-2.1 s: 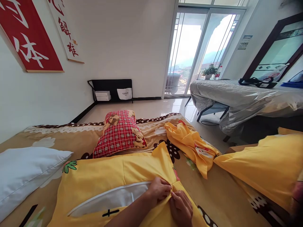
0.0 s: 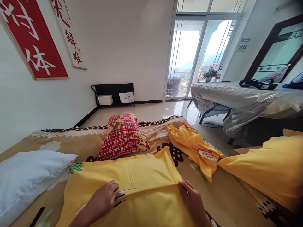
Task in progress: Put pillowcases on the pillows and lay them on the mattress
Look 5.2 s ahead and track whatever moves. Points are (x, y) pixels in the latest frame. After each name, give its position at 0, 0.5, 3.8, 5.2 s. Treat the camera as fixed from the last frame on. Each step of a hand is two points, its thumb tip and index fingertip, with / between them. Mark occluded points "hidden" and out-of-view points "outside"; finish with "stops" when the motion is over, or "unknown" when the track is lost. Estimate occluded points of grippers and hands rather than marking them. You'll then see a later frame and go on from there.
pillow in yellow bunny pillowcase: (130, 192) (128, 197) (122, 190) (124, 175)
left hand: (117, 189)/(116, 199) (71, 207)/(65, 220) (82, 192)/(89, 175) unknown
right hand: (178, 185)/(176, 186) (178, 187)/(175, 187) (148, 177)/(146, 165) (174, 134)/(172, 136)

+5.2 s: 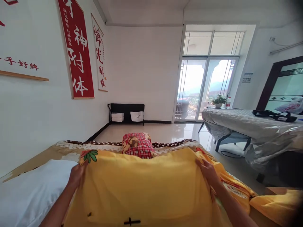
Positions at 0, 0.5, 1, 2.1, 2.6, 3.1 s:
pillow in yellow bunny pillowcase: (144, 199) (148, 208) (152, 220) stops

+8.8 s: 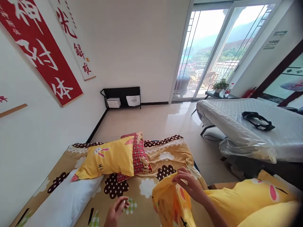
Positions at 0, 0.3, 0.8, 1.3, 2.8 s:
yellow bunny pillowcase: (173, 202) (138, 224) (128, 211) (136, 192) (148, 206)
left hand: (126, 199)/(129, 199) (132, 200)/(138, 190) (131, 192)/(127, 193) (111, 190)/(108, 195) (65, 212)/(64, 221)
right hand: (174, 178)/(173, 184) (157, 203)/(156, 212) (139, 187)/(136, 171) (160, 167)/(159, 165) (212, 167)/(209, 166)

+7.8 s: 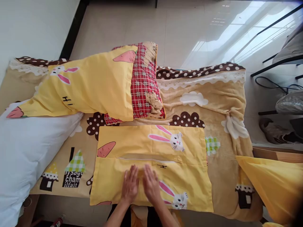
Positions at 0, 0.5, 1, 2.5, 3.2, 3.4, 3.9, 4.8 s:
left hand: (133, 178)/(135, 168) (101, 176)/(98, 165) (125, 135)/(123, 127) (114, 133)/(112, 129) (115, 133)/(112, 127) (114, 133)/(112, 126) (136, 151)/(139, 142) (146, 144)/(152, 133)
right hand: (150, 177)/(146, 166) (191, 181)/(195, 170) (165, 137)/(166, 129) (164, 131)/(170, 124) (188, 143)/(191, 135) (183, 145)/(186, 137) (166, 150)/(160, 139) (145, 177)/(145, 179)

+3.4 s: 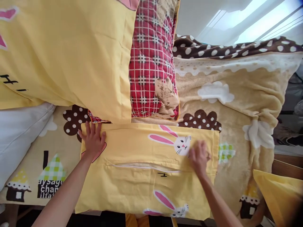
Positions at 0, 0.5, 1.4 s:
left hand: (103, 133)/(100, 123) (132, 155)/(137, 144) (145, 148)/(154, 134)
right hand: (190, 150)/(196, 141) (169, 155)/(164, 144) (142, 188)/(142, 190)

